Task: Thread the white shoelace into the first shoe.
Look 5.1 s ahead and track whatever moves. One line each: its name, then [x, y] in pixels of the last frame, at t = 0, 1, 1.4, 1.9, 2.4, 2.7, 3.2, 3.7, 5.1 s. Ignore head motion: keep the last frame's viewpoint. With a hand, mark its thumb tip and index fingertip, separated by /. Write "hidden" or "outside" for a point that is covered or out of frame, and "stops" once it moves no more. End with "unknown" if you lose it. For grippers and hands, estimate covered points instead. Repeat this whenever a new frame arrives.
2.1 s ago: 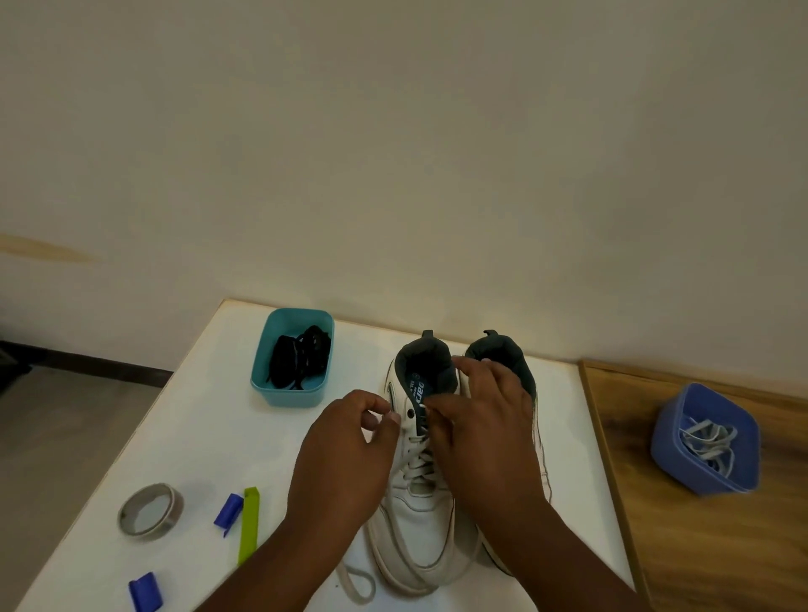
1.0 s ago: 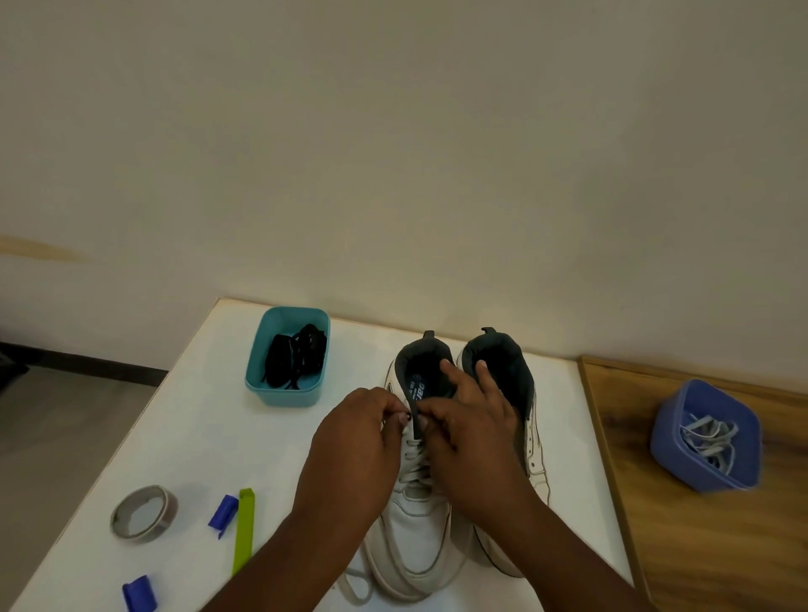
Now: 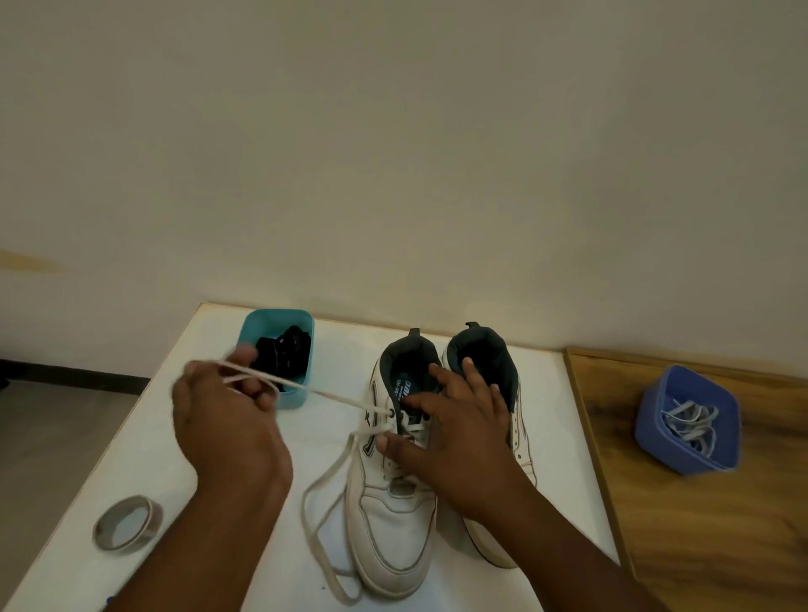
white shoelace: [379, 423] [395, 450] [404, 461] [400, 462] [420, 452] [407, 452] [395, 453] [408, 458] [421, 469]
left hand: [202, 364]/[218, 362] [386, 429]/[365, 410] [396, 417]/[402, 450] [367, 418]/[377, 389] [413, 435]/[397, 473] [410, 386]/[415, 361] [389, 398]/[404, 394] [399, 389]/[409, 382] [434, 406]/[422, 410]
right hand: [380, 437]/[398, 392] [426, 408]/[416, 367] [413, 415]/[411, 381] [394, 445]/[386, 419] [615, 337]/[538, 335] [425, 392]/[413, 425] [368, 488]/[374, 490] [432, 423]/[416, 366] [445, 416]/[442, 428]

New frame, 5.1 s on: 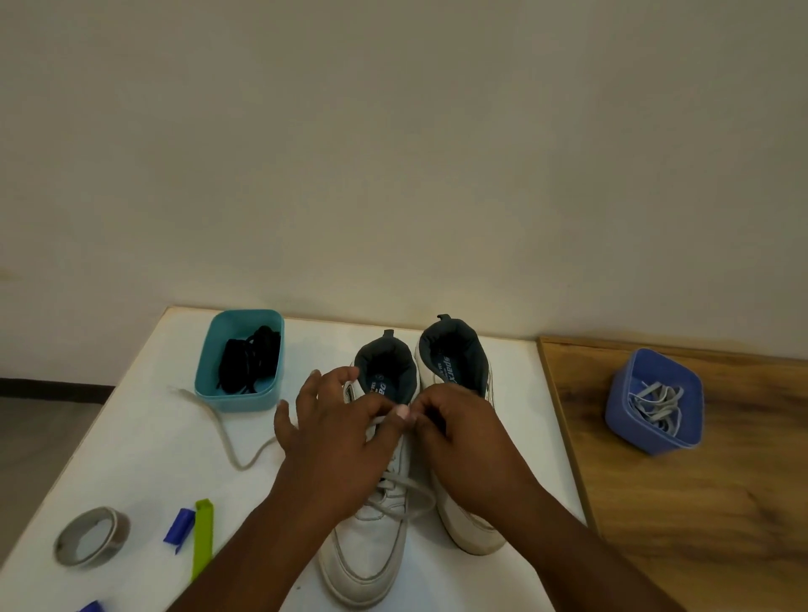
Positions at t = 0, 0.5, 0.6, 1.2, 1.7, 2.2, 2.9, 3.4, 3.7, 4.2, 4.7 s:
white shoelace: [391, 464] [382, 465] [380, 465] [361, 465] [355, 470] [390, 469] [382, 429] [383, 430] [388, 433] [386, 438] [387, 443]
left hand: [402, 401]/[393, 406] [419, 441]/[383, 383] [407, 441]/[367, 372] [370, 405]/[354, 435] [476, 519]/[473, 529] [376, 417]/[392, 401] [382, 408]/[383, 417] [375, 409]/[377, 417] [380, 410]/[385, 417] [337, 407]/[341, 418] [348, 419]/[354, 444]

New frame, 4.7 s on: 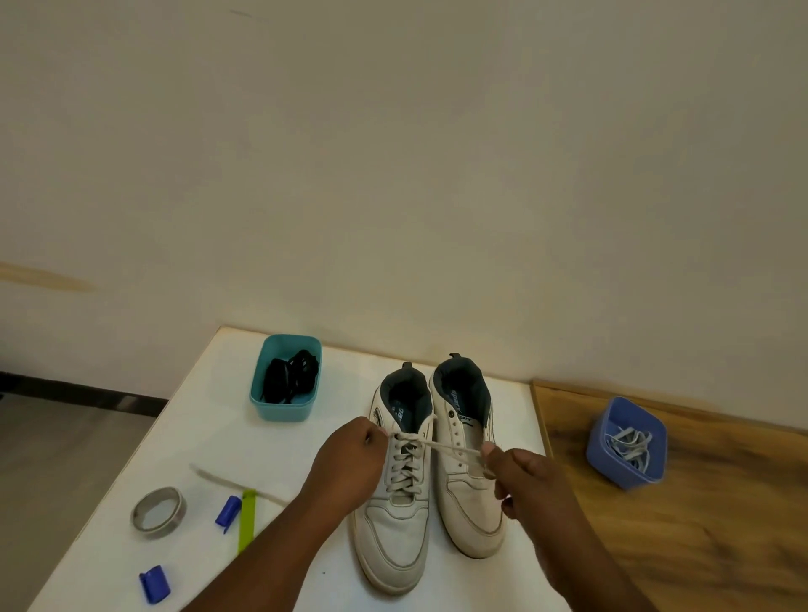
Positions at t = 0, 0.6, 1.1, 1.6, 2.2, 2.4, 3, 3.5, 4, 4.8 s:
left hand: [376, 429]/[380, 449] [428, 456]/[413, 419] [408, 437]/[400, 425] [383, 436]/[381, 433] [376, 477]/[353, 496] [397, 426]/[390, 455] [385, 421]/[407, 407] [379, 413]/[405, 405] [386, 414]/[413, 405] [400, 419]/[408, 404]
right hand: [483, 442]/[487, 486] [491, 426]/[456, 429] [430, 459]/[436, 440] [451, 448]/[452, 455] [483, 479]/[480, 450] [502, 479]/[499, 451] [499, 470]/[492, 454] [511, 473]/[499, 458] [501, 479]/[491, 464] [485, 472]/[473, 469]

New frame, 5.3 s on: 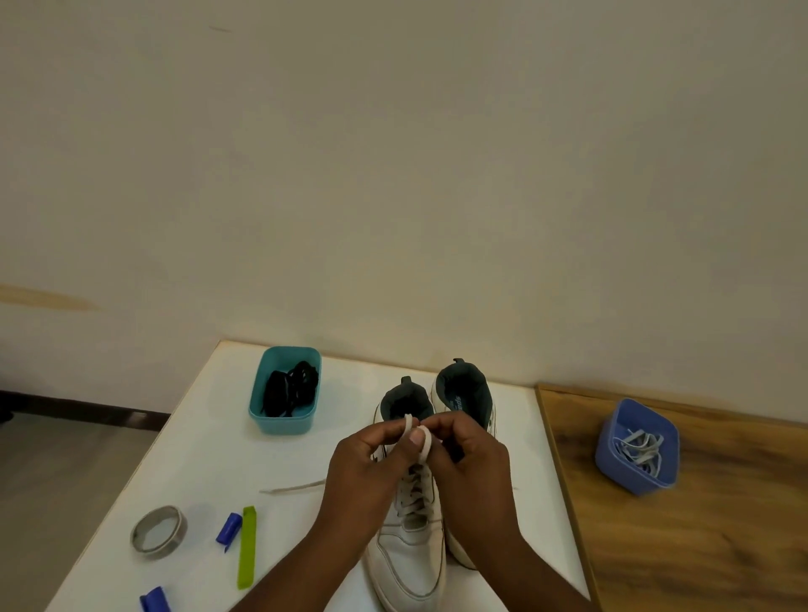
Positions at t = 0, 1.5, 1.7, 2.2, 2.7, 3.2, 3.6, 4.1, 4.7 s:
left hand: [419, 429]/[422, 418] [418, 449]/[394, 427] [422, 447]/[400, 416] [410, 432]/[406, 440] [401, 436]/[398, 435] [400, 429]/[394, 446] [373, 414]/[372, 446] [379, 412]/[375, 453] [335, 391]/[362, 407]
right hand: [422, 435]/[417, 428] [422, 447]/[402, 437] [422, 457]/[396, 437] [417, 449]/[403, 445] [430, 437]/[423, 438] [412, 458]/[415, 459] [455, 455]/[461, 471] [423, 470]/[432, 466] [424, 485]/[439, 490]

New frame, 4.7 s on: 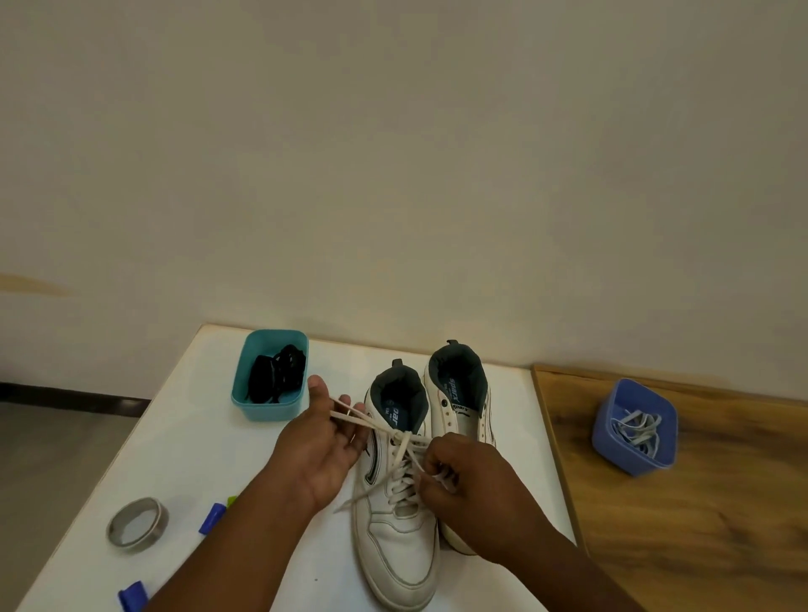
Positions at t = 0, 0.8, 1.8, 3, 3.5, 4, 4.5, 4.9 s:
left hand: [322, 379]/[352, 395] [338, 396]/[362, 396] [389, 406]/[368, 430] [401, 473]/[365, 476] [334, 400]/[323, 348] [355, 394]/[345, 353] [387, 410]/[378, 372] [373, 429]/[346, 396]
right hand: [416, 475]/[433, 481] [415, 466]/[419, 446] [445, 447]/[462, 479] [427, 465]/[432, 453] [415, 471]/[422, 470] [412, 470]/[422, 477] [405, 481]/[417, 473] [415, 462]/[422, 437]

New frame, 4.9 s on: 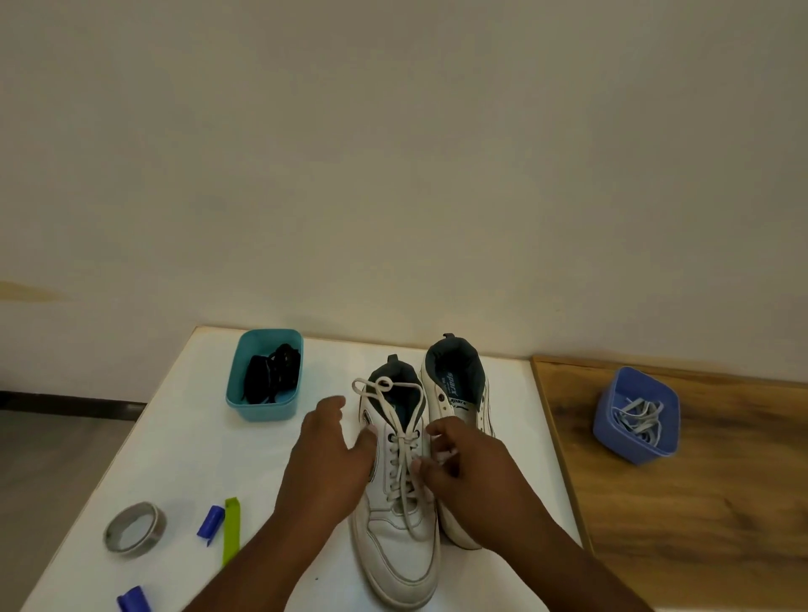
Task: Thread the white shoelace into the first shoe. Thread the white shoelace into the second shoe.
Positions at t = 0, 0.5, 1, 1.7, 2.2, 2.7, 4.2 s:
white sneaker with dark green lining: [395, 485] [393, 475] [394, 472] [391, 475] [392, 472] [391, 461] [392, 460]
left hand: [371, 425]/[344, 394] [391, 437]/[378, 394] [388, 380]/[391, 340] [354, 394]/[345, 391] [380, 428]/[359, 395] [387, 447]/[363, 388] [643, 410]/[709, 358]
right hand: [415, 458]/[421, 433] [399, 464]/[412, 411] [393, 468]/[406, 404] [405, 453]/[420, 454] [406, 458]/[419, 415] [383, 485]/[401, 408] [734, 365]/[737, 323]

